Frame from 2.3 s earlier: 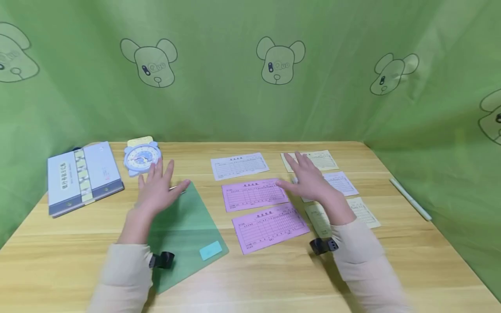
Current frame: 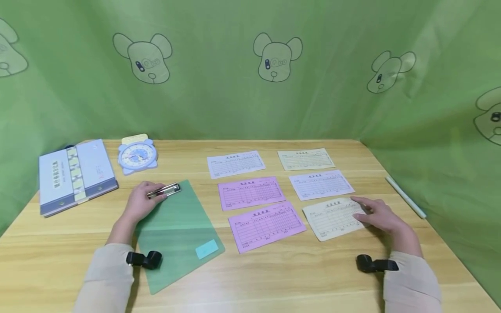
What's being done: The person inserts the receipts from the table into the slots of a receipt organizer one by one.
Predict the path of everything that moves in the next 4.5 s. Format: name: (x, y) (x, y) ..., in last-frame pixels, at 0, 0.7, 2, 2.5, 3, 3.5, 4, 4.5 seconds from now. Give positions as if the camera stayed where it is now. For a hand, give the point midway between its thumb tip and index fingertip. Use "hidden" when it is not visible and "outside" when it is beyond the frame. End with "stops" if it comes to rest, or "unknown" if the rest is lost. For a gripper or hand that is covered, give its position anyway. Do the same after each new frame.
pale yellow receipt: (339, 217) (341, 213) (219, 198) (178, 206) (165, 208) stops
right hand: (362, 206) (370, 204) (262, 185) (223, 193) (207, 196) (206, 195) (205, 194) (218, 191)

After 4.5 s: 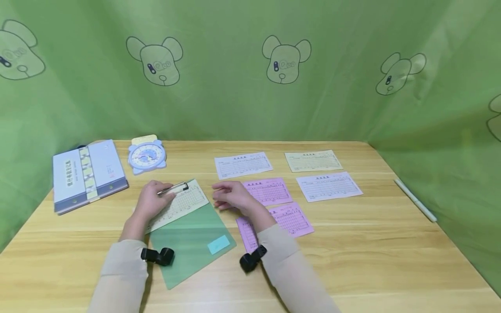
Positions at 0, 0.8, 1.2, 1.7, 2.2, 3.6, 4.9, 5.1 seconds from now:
pink receipt: (280, 223) (280, 223) (280, 223) (273, 225) (278, 222) (249, 197) (180, 209) (177, 209)
right hand: (226, 191) (291, 196) (307, 207) (308, 213) (311, 208) (291, 189) (223, 195) (220, 196)

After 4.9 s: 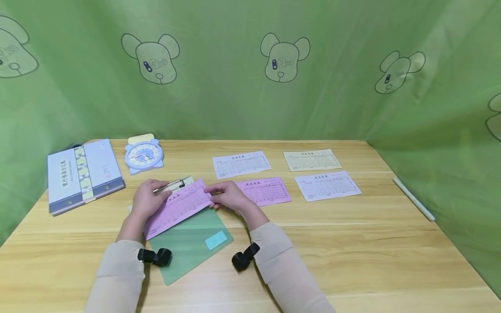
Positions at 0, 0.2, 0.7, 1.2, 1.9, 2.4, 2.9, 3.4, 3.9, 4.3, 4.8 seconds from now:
pink receipt: (177, 210) (175, 209) (173, 207) (169, 203) stops
right hand: (221, 195) (218, 196) (215, 194) (211, 191) (211, 190) (232, 185) (283, 183) (331, 172) (356, 170) (355, 177) (354, 179)

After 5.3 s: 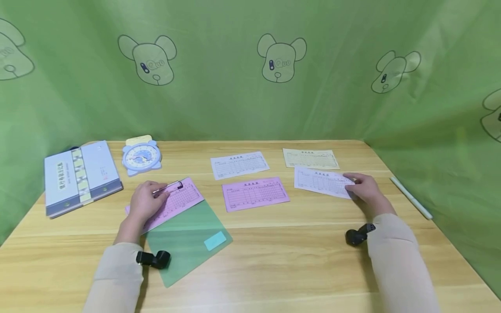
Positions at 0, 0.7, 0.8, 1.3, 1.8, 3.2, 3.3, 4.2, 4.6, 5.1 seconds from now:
white receipt: (326, 183) (329, 175) (323, 173) (261, 178) (216, 196) (172, 210) (172, 209) (168, 205) stops
right hand: (356, 180) (363, 174) (358, 172) (300, 167) (258, 179) (214, 197) (213, 196) (209, 191) (210, 190) (233, 184)

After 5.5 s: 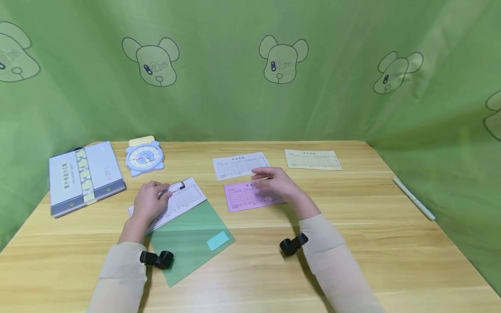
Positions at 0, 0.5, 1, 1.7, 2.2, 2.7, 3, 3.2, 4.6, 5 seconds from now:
pink receipt: (251, 197) (251, 197) (256, 194) (256, 194) (256, 198) (258, 196) (258, 196) (257, 195) (202, 202) (185, 210)
right hand: (266, 178) (288, 177) (292, 183) (291, 185) (290, 185) (294, 185) (296, 187) (296, 187) (242, 190) (228, 195)

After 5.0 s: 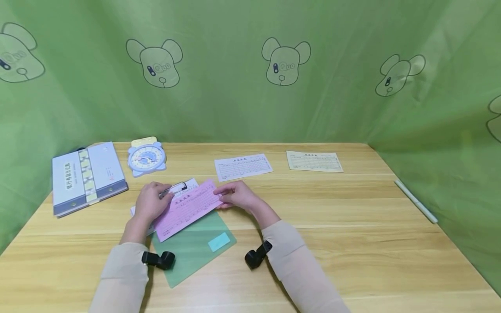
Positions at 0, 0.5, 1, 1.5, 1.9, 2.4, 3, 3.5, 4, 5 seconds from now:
pink receipt: (187, 210) (177, 212) (175, 209) (173, 206) stops
right hand: (230, 196) (219, 198) (217, 197) (214, 193) (212, 192) (219, 194) (247, 186) (286, 174) (324, 159) (339, 153)

